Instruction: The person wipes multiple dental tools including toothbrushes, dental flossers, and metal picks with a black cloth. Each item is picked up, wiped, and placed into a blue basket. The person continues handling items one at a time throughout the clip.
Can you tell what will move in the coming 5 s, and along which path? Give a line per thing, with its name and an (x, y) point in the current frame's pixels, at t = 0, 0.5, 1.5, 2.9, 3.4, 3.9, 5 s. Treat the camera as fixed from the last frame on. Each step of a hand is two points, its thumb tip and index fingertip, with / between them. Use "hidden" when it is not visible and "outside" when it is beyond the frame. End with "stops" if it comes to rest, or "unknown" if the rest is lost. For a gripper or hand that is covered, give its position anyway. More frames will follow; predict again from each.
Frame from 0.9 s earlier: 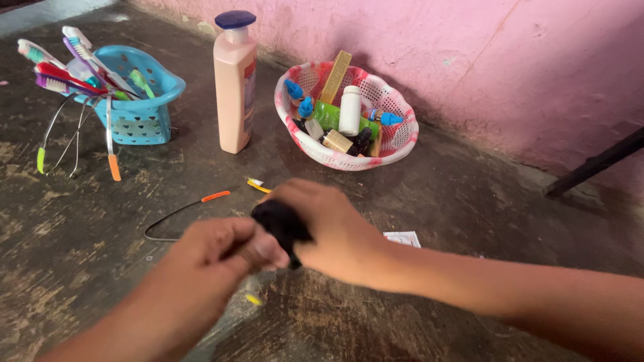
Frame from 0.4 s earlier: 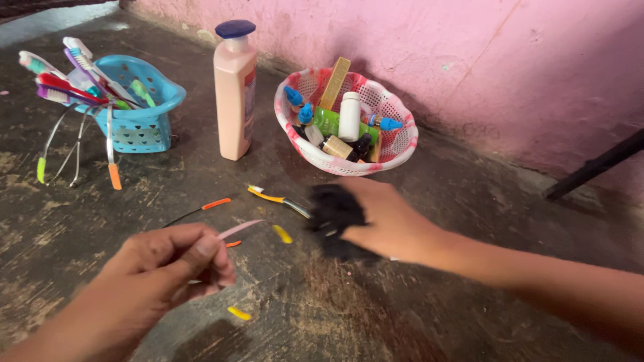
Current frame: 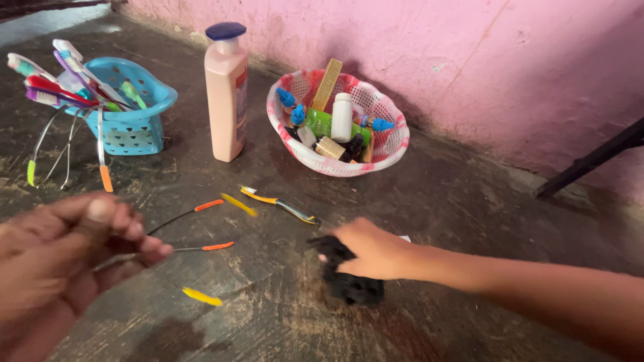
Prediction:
black cloth: (349, 274) (198, 286) (261, 267) (237, 291) (370, 281) (361, 227) (361, 227)
metal tongue cleaner with yellow tips: (173, 243) (219, 201) (227, 286) (243, 192) (181, 186) (180, 123) (101, 107)
left hand: (115, 212)/(132, 235) (188, 223)/(214, 212) (214, 295)/(218, 301) (185, 241)/(205, 245) (173, 244)/(189, 215) (165, 232)/(177, 238) (89, 48)/(132, 66)
right hand: (331, 270)/(319, 247) (179, 327)/(193, 276) (270, 269)/(252, 237) (233, 264)/(231, 268) (361, 288)/(342, 234) (143, 188)/(139, 207) (134, 143)/(117, 150)

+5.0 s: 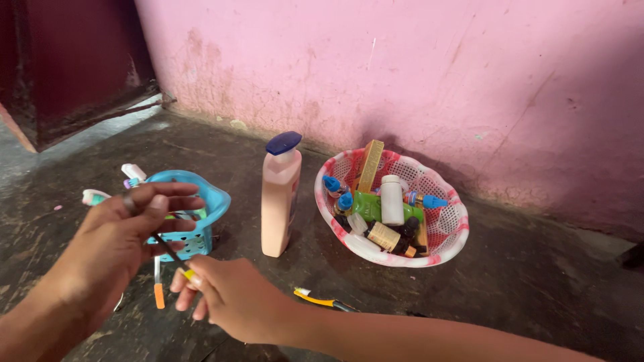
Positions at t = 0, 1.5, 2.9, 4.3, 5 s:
black cloth: (439, 338) (439, 338) outside (399, 361) outside
metal tongue cleaner with yellow tips: (169, 249) (193, 228) (221, 263) stops
metal tongue cleaner with orange tips: (240, 338) (240, 338) (240, 338) outside outside
left hand: (161, 193)/(196, 197) (149, 270)/(160, 246) outside outside outside
right hand: (198, 278)/(180, 287) (205, 269)/(190, 269) outside (405, 337)/(380, 317) outside

